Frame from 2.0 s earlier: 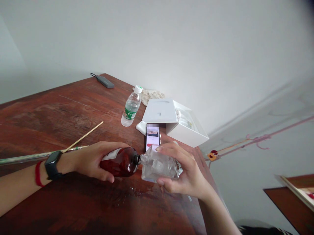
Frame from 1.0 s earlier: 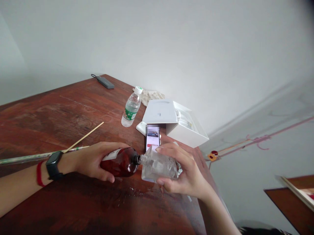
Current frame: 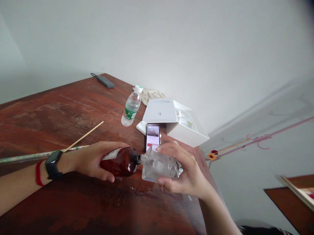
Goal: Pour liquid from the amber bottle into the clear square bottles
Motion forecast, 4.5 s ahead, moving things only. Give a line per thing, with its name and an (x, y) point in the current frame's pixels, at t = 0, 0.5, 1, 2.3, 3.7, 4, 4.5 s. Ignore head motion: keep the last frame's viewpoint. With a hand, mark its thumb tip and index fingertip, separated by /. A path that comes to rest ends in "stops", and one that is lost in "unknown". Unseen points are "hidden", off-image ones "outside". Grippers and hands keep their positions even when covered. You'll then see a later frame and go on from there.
left hand: (115, 187)/(132, 152) (114, 185)/(131, 151) (114, 184)/(130, 149) (108, 183)/(125, 146) (114, 188)/(131, 149) (116, 189)/(132, 153) (113, 189)/(130, 150)

